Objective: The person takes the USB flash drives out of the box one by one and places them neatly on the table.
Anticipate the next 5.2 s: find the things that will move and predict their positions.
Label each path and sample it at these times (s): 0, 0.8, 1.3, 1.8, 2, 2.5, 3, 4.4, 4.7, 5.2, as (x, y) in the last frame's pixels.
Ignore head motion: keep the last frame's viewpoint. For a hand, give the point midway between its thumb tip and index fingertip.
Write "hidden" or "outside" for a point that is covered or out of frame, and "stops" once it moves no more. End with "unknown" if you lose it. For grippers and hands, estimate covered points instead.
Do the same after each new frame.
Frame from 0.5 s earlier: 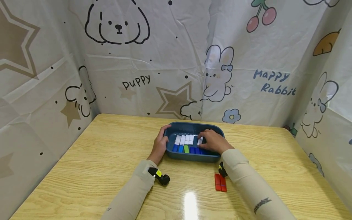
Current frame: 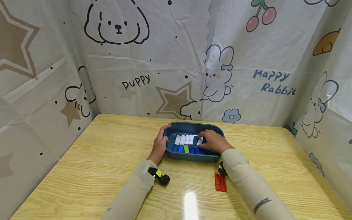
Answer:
white USB flash drive with rounded ends: (200, 141) (199, 138) (202, 139) (207, 151) (208, 158) (209, 172) (211, 178) (213, 180) stops
right hand: (194, 141) (193, 137) (196, 138) (200, 151) (201, 159) (202, 172) (203, 175) (206, 180) stops

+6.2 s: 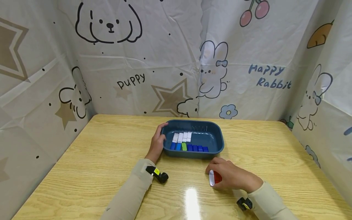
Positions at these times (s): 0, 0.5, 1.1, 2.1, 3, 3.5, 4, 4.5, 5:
right hand: (204, 178) (203, 174) (204, 155) (189, 133) (185, 136) stops

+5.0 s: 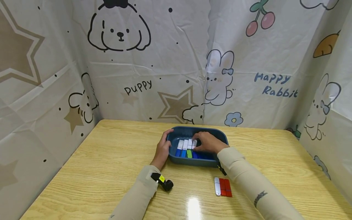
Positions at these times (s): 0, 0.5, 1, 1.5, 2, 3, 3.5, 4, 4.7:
white USB flash drive: (194, 144) (195, 144) (195, 142) (199, 143) (205, 150) (211, 166) (211, 175) (212, 180) (211, 184)
right hand: (188, 144) (188, 144) (189, 142) (193, 142) (199, 150) (205, 167) (206, 174) (205, 179) (204, 183)

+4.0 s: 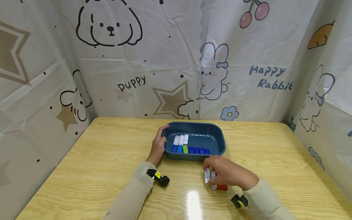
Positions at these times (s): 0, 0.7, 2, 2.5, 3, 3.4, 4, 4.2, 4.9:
right hand: (201, 174) (200, 178) (200, 180) (201, 180) (201, 180) (201, 181) (199, 177) (199, 175) (196, 159)

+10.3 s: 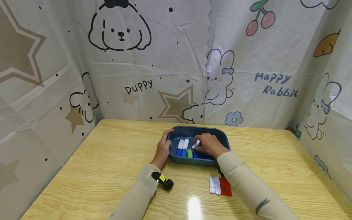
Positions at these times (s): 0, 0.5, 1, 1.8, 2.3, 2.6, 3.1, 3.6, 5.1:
white USB flash drive: (196, 144) (196, 142) (196, 141) (200, 152) (204, 163) (205, 166) (205, 175) (205, 179) (206, 184)
right hand: (190, 145) (190, 142) (191, 140) (197, 153) (201, 165) (204, 169) (204, 177) (203, 180) (200, 184)

